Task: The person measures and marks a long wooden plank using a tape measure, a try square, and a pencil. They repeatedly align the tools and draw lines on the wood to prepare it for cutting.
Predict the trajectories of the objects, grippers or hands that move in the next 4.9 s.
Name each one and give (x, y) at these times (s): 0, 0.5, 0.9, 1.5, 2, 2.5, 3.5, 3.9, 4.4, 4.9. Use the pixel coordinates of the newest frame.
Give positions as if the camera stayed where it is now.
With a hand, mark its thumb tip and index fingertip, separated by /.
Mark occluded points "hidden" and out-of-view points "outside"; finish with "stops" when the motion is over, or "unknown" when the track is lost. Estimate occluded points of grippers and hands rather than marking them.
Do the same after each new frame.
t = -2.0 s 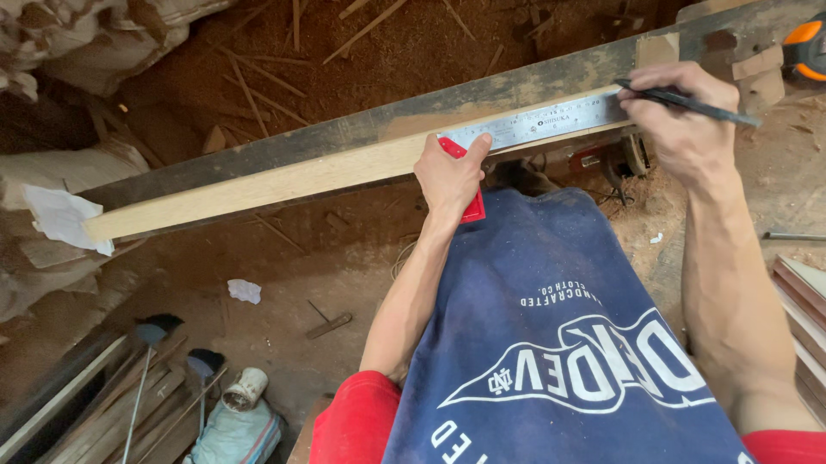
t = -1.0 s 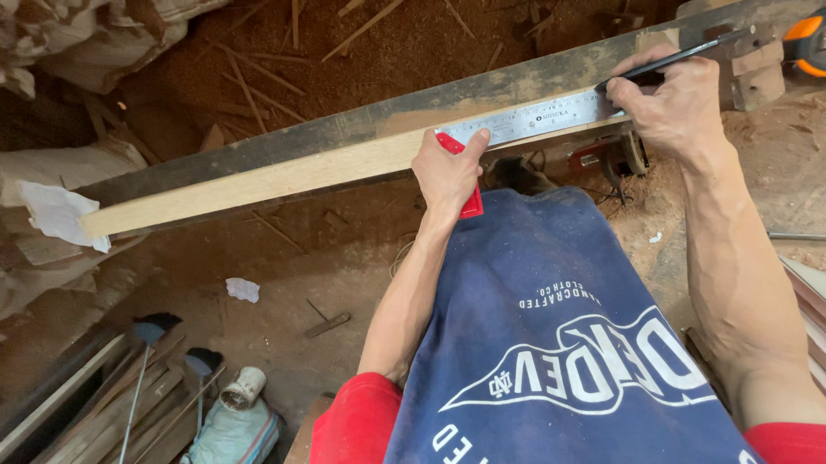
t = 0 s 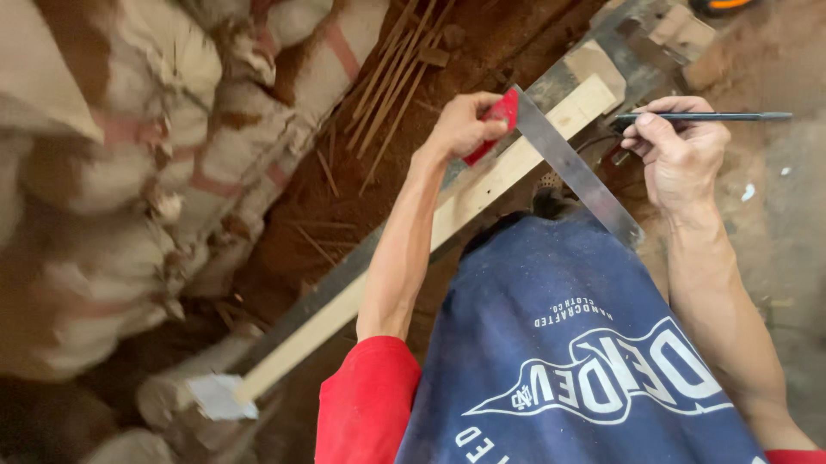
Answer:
steel try square with red handle: (552, 147) (564, 170) (555, 159) (554, 156) (553, 155) (550, 147) (626, 57) (633, 72) (609, 62) (609, 62)
black pencil: (703, 116) (699, 171) (632, 164) (610, 158) (594, 149) (583, 139) hidden hidden hidden hidden
orange and black tape measure: (723, 5) (723, 5) (723, 5) (723, 5) (723, 5) (723, 5) (723, 5) (723, 5) outside (556, 158)
left hand: (503, 128)/(505, 102) (507, 147)/(508, 131) (509, 145)/(504, 132) (512, 143)/(505, 132) (512, 143)/(504, 131) (512, 141)/(503, 129) (567, 51)/(562, 37) (580, 76)/(574, 65) (545, 57)/(526, 46) (578, 165)/(562, 150)
right hand: (647, 113)/(656, 106) (672, 155)/(664, 149) (611, 154)/(606, 143) (588, 151)/(588, 141) (575, 145)/(575, 136) (568, 137)/(568, 132) (647, 101)/(677, 90) (640, 104)/(656, 93) (690, 6)/outside (568, 188)/(573, 151)

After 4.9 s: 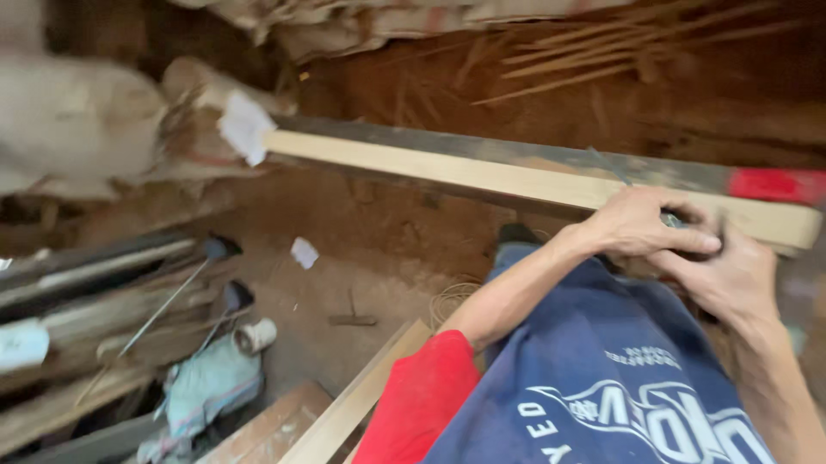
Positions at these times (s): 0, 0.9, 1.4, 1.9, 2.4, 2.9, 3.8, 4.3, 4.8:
black pencil: hidden (538, 212) (812, 236) (775, 216) (775, 217) (775, 222) (788, 220) hidden hidden
orange and black tape measure: (684, 229) (472, 232) (510, 192) (526, 188) (531, 189) (532, 187) (532, 192) (446, 171) (440, 181)
left hand: (696, 249)/(692, 229) (492, 237)/(486, 228) (534, 181)/(519, 178) (544, 183)/(526, 178) (548, 182)/(528, 178) (549, 183)/(529, 178) (551, 182)/(532, 180) (464, 165)/(450, 167) (460, 165)/(443, 173)
right hand: (663, 257)/(697, 239) (502, 227)/(525, 231) (765, 219)/(784, 223) (734, 211)/(744, 211) (735, 212)/(745, 209) (734, 216)/(746, 212) (749, 222)/(748, 216) unknown

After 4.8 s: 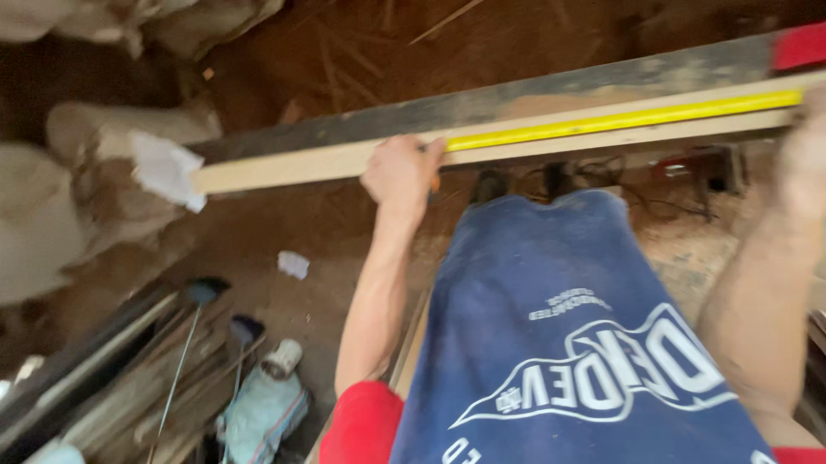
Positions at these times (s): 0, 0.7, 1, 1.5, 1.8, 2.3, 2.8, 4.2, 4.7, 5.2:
black pencil: hidden outside outside outside outside outside (469, 109) hidden hidden hidden
orange and black tape measure: (429, 170) (435, 180) (436, 182) (433, 185) (433, 185) (434, 182) (443, 154) (241, 201) (214, 202) (205, 199)
left hand: (446, 144)/(428, 158) (447, 138)/(424, 143) (448, 140)/(423, 146) (448, 139)/(424, 144) (450, 139)/(427, 144) (448, 139)/(425, 153) (432, 133)/(426, 137) (243, 172)/(237, 177) (210, 177)/(209, 180) (207, 177)/(204, 180)
right hand: (812, 97)/(825, 85) (811, 92)/outside (813, 93)/outside (809, 94)/(823, 89) (815, 96)/outside outside (462, 133)/(479, 128) unknown

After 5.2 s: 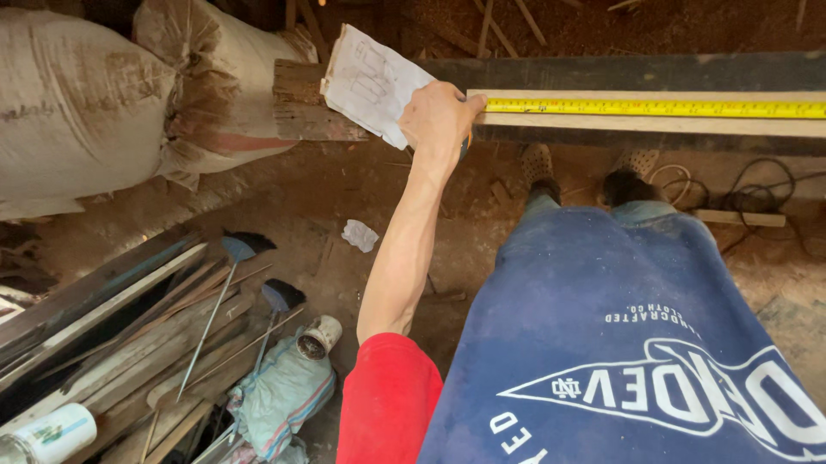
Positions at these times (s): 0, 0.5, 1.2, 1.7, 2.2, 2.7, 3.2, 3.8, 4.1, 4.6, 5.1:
black pencil: hidden (655, 75) (640, 75) (641, 75) (640, 71) (629, 77) (633, 71) outside outside outside outside
orange and black tape measure: (465, 131) (468, 126) (467, 133) (468, 133) (467, 132) (468, 132) (463, 134) (593, 210) (707, 229) outside outside
left hand: (482, 101)/(461, 105) (484, 100)/(460, 109) (484, 100)/(454, 102) (483, 100)/(456, 107) (482, 99)/(456, 104) (483, 100)/(454, 104) (483, 100)/(457, 103) (639, 172)/(618, 184) (768, 184)/(733, 197) outside outside
right hand: (792, 94)/(778, 110) (653, 55)/(625, 76) (594, 95)/(593, 88) (592, 92)/(592, 90) (587, 90)/(590, 88) (582, 94)/(583, 88) (584, 89)/(587, 86) (796, 150)/(784, 152) outside/(820, 166) outside outside

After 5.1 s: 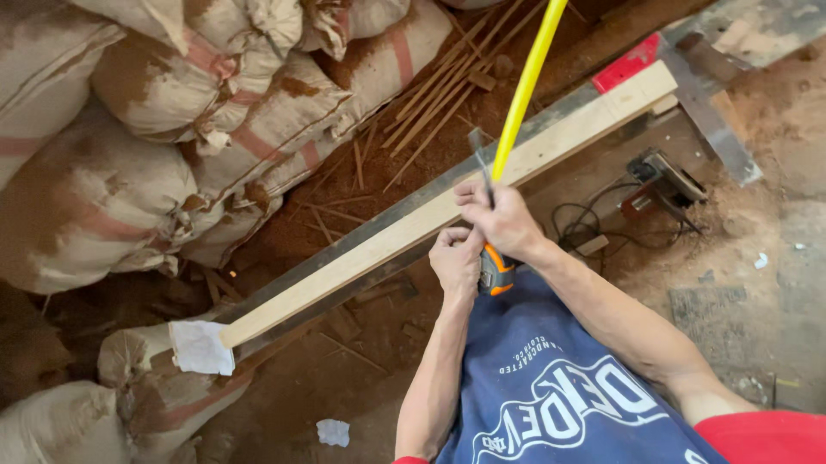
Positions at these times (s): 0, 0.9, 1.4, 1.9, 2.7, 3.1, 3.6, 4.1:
steel try square with red handle: (687, 90) (701, 59) (573, 114) (422, 179) (308, 303) (322, 302) stops
black pencil: (485, 173) (822, 131) hidden hidden (258, 251) (268, 256) stops
orange and black tape measure: (496, 269) (577, 149) (574, 152) hidden hidden hidden hidden hidden
left hand: (480, 224)/(473, 238) (572, 99)/(545, 113) (533, 98)/(520, 110) (396, 242)/(440, 227) (297, 274)/(275, 283) (318, 252)/(275, 279) (310, 248)/(276, 279) (308, 249)/(276, 280)
right hand: (467, 204)/(470, 194) (761, 110)/(767, 116) unknown

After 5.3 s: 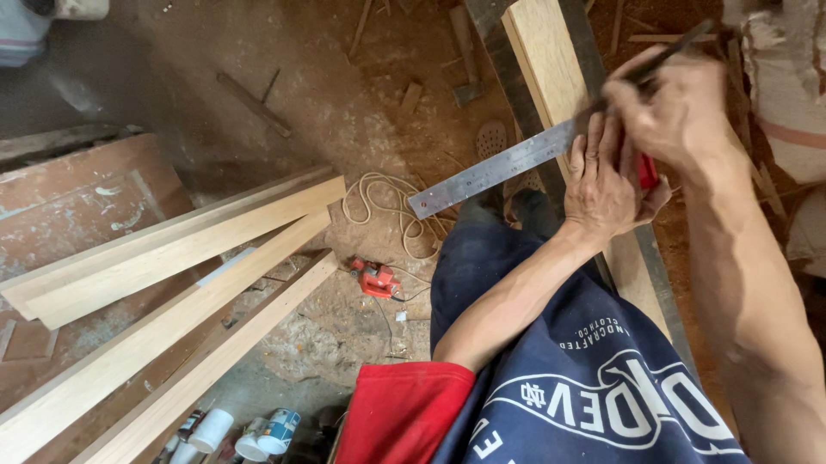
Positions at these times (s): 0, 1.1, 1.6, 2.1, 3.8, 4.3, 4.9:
steel try square with red handle: (532, 152) (530, 145) (538, 145) (554, 73) (512, 32) (572, 162) (644, 320)
black pencil: (652, 64) (679, 75) (699, 47) (696, 96) (574, 257) outside outside
small flat wood block: (671, 459) (671, 459) (671, 459) (671, 459) (671, 459) (671, 459) outside
left hand: (662, 185)/(625, 123) (660, 173)/(623, 114) (658, 178)/(624, 116) (592, 150)/(566, 113) outside (559, 353)/(563, 350) (583, 411)/(586, 401)
right hand: (615, 81)/(623, 85) (661, 77)/(653, 83) (668, 75)/(668, 89) (618, 108)/(642, 128) (557, 237)/(544, 261) (632, 446)/(632, 455) outside

